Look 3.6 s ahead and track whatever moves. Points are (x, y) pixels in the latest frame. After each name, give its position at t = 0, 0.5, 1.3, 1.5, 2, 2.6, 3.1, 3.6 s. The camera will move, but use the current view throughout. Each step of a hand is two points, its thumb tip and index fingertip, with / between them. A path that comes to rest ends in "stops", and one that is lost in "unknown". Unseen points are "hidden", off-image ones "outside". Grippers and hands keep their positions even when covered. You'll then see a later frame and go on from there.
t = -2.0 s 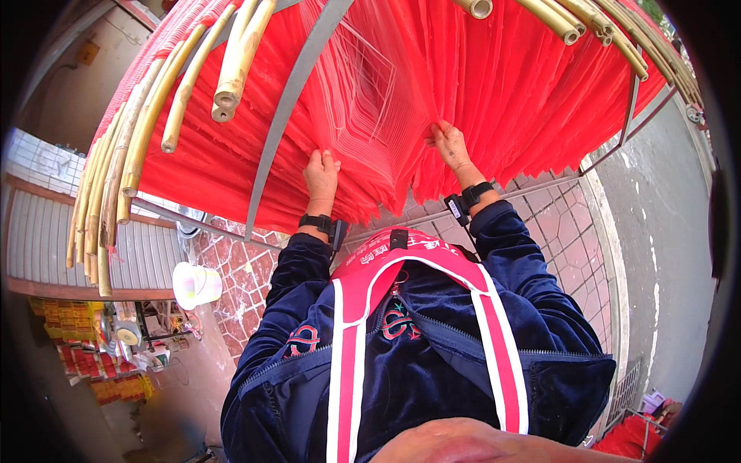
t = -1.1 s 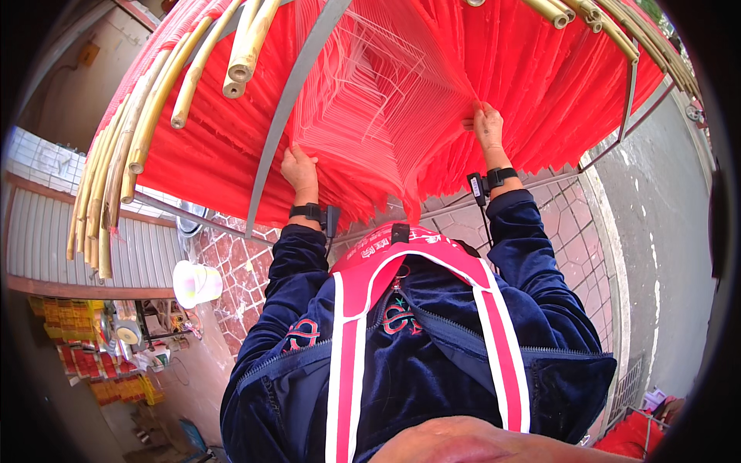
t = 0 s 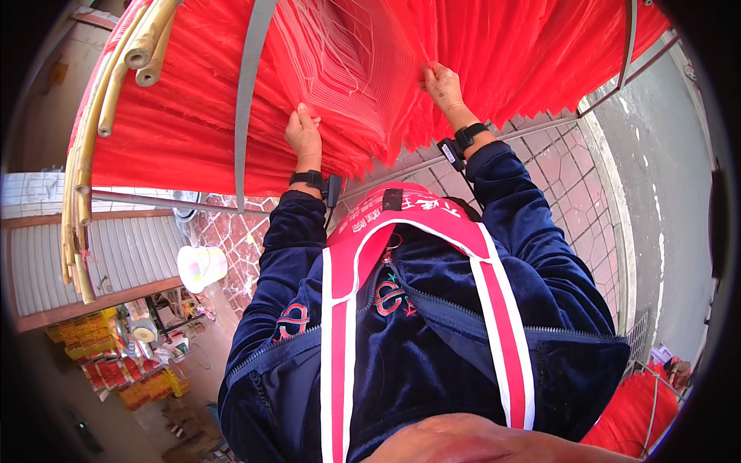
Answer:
red fabric sheet with loose threads: (357, 67) (357, 81) (365, 100) (363, 105) (343, 111) (337, 120) (329, 123) (324, 114)
left hand: (301, 105)/(310, 112) (330, 101)/(327, 112) (375, 114)/(371, 124) (373, 118)/(371, 128) (337, 133)/(337, 141) (299, 158)/(298, 161) (325, 158)/(329, 162) (349, 142)/(352, 151)
right hand: (422, 66)/(422, 72) (399, 81)/(404, 78) (396, 104)/(397, 97) (397, 108)/(399, 105) (426, 103)/(424, 98) (468, 110)/(467, 103) (440, 119)/(437, 119) (422, 121)/(425, 121)

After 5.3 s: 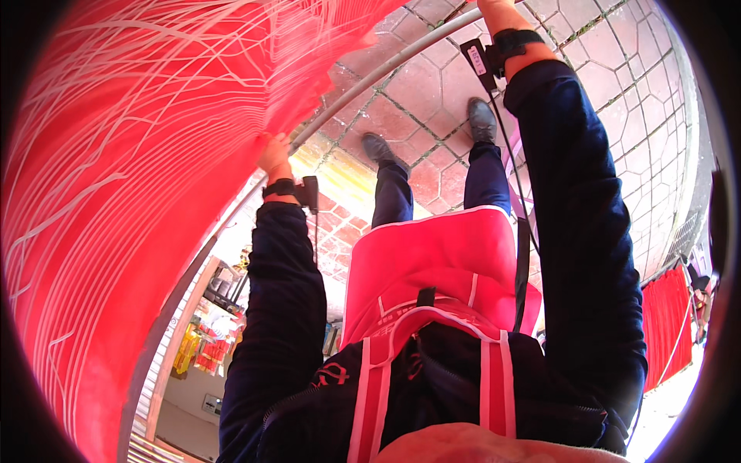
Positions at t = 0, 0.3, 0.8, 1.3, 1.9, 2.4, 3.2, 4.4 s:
left hand: (260, 130)/(279, 132) (296, 128)/(305, 130) (342, 99)/(348, 102) (379, 147)/(379, 143) (378, 205)/(380, 187) (287, 425)/(284, 400) outside unknown
right hand: outside (470, 4)/outside (477, 74)/(475, 71) (556, 167)/(552, 158) (542, 187)/(538, 176) (587, 308)/(587, 290) unknown

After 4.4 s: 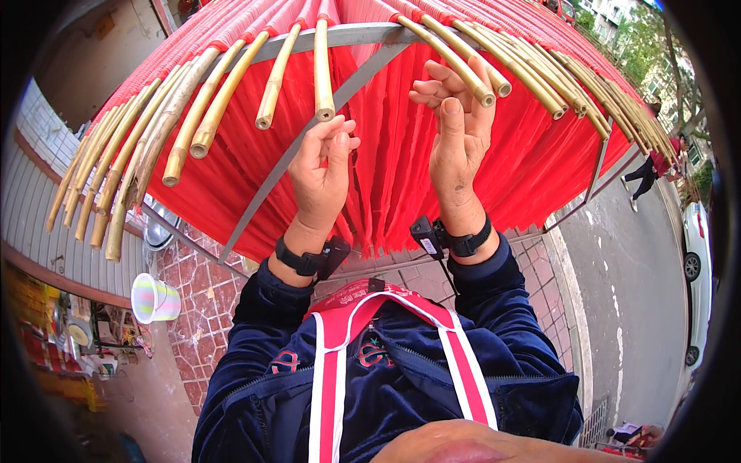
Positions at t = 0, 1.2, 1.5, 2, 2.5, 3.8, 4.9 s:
red fabric sheet with loose threads: (408, 162) (443, 104) stops
red fabric sheet with loose threads: (365, 162) (369, 130) (367, 137) (375, 125) (376, 139) (369, 135) (368, 132)
bamboo pole: (440, 49) (459, 74) stops
left hand: (338, 135)/(339, 119) (360, 100)/(359, 101) (360, 95)/(358, 90) (336, 96)/(336, 96) (347, 109)/(339, 108) (312, 143)/(312, 146) (356, 133)/(345, 130)
right hand: (461, 98)/(469, 60) (384, 113)/(388, 102) (381, 96)/(385, 88) (405, 91)/(402, 90) (405, 99)/(401, 101) (417, 128)/(412, 128) (375, 93)/(388, 105)

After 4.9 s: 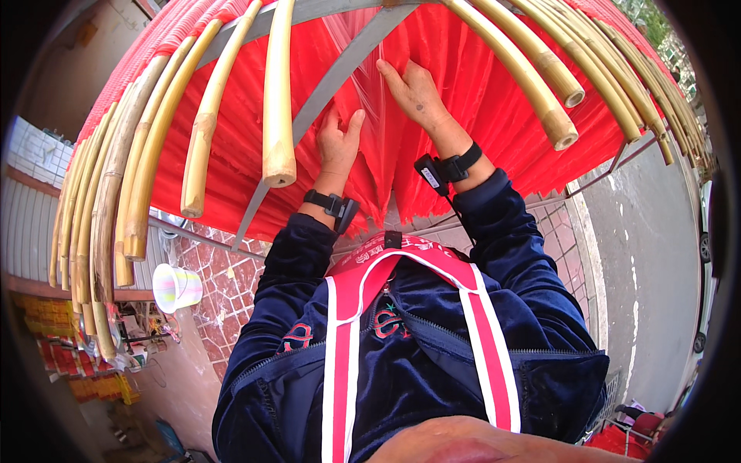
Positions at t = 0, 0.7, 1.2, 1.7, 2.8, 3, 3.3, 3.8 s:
red fabric sheet with loose threads: (375, 110) (384, 109) (383, 110) (383, 65) (374, 108) (379, 109) (381, 155) (372, 111)
left hand: (361, 112)/(348, 108) (338, 57)/(339, 65) (359, 116)/(335, 103) (390, 115)/(386, 88) (345, 52)/(319, 38) (355, 68)/(338, 46) (377, 102)/(376, 79) (375, 161)/(363, 161)
right hand: (379, 64)/(397, 76) (420, 53)/(409, 67) (406, 71)/(411, 77) (408, 102)/(396, 82) (386, 37)/(402, 11) (383, 50)/(391, 22) (371, 107)/(356, 96) (390, 154)/(404, 135)

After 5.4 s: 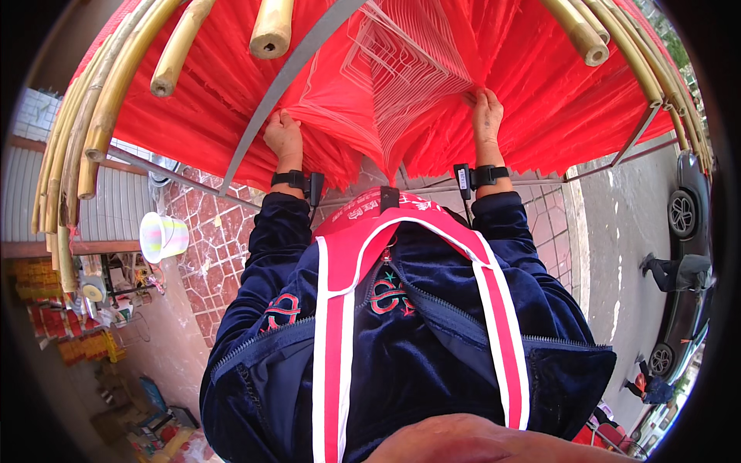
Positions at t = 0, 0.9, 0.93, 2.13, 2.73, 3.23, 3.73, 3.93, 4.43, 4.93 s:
red fabric sheet with loose threads: (384, 79) (380, 94) (379, 96) (319, 85) (325, 91) (317, 107) (341, 121) (343, 126) (345, 136) (349, 138)
left hand: (284, 110)/(287, 112) (332, 125)/(335, 132) (334, 124)/(338, 131) (320, 124)/(320, 133) (336, 118)/(338, 125) (375, 161)/(364, 157) (355, 163)/(349, 172) (331, 166)/(325, 179) (285, 165)/(278, 170) (266, 175)/(262, 177)
right hand: (479, 90)/(472, 87) (427, 114)/(426, 116) (422, 115)/(423, 117) (371, 155)/(380, 146) (382, 152)/(386, 147) (384, 171)/(384, 165) (407, 163)/(408, 161) (422, 167)/(418, 162) (448, 171)/(446, 166) (470, 181)/(469, 173)

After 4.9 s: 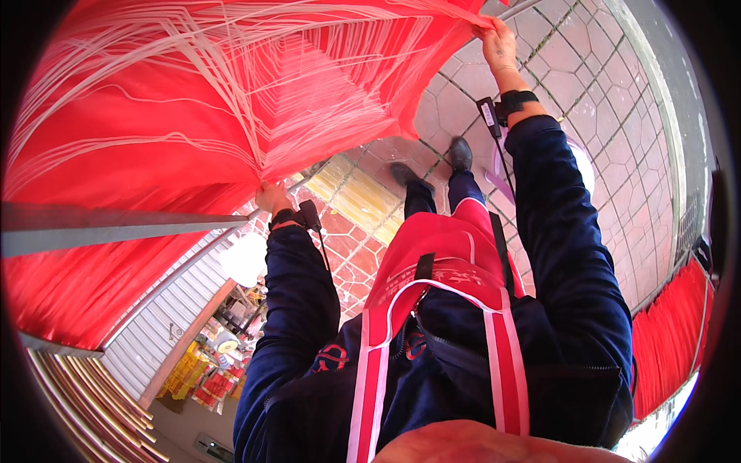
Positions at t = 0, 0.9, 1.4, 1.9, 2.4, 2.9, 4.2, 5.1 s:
red fabric sheet with loose threads: (295, 87) (297, 96) (300, 91) (327, 105) (316, 77) (288, 81) (313, 55) (313, 55)
left hand: (260, 180)/(261, 181) (252, 199)/(256, 197) (261, 208)/(266, 207) (280, 218)/(287, 219) (307, 206)/(312, 213) (337, 186)/(337, 194) (307, 182)/(312, 181) (118, 361)/(103, 340)
right hand: (488, 28)/(478, 17) (524, 18)/(516, 8) (528, 20)/(525, 11) (496, 46)/(489, 40) (469, 60)/(466, 57) (429, 71)/(429, 69) (416, 103)/(417, 99) unknown

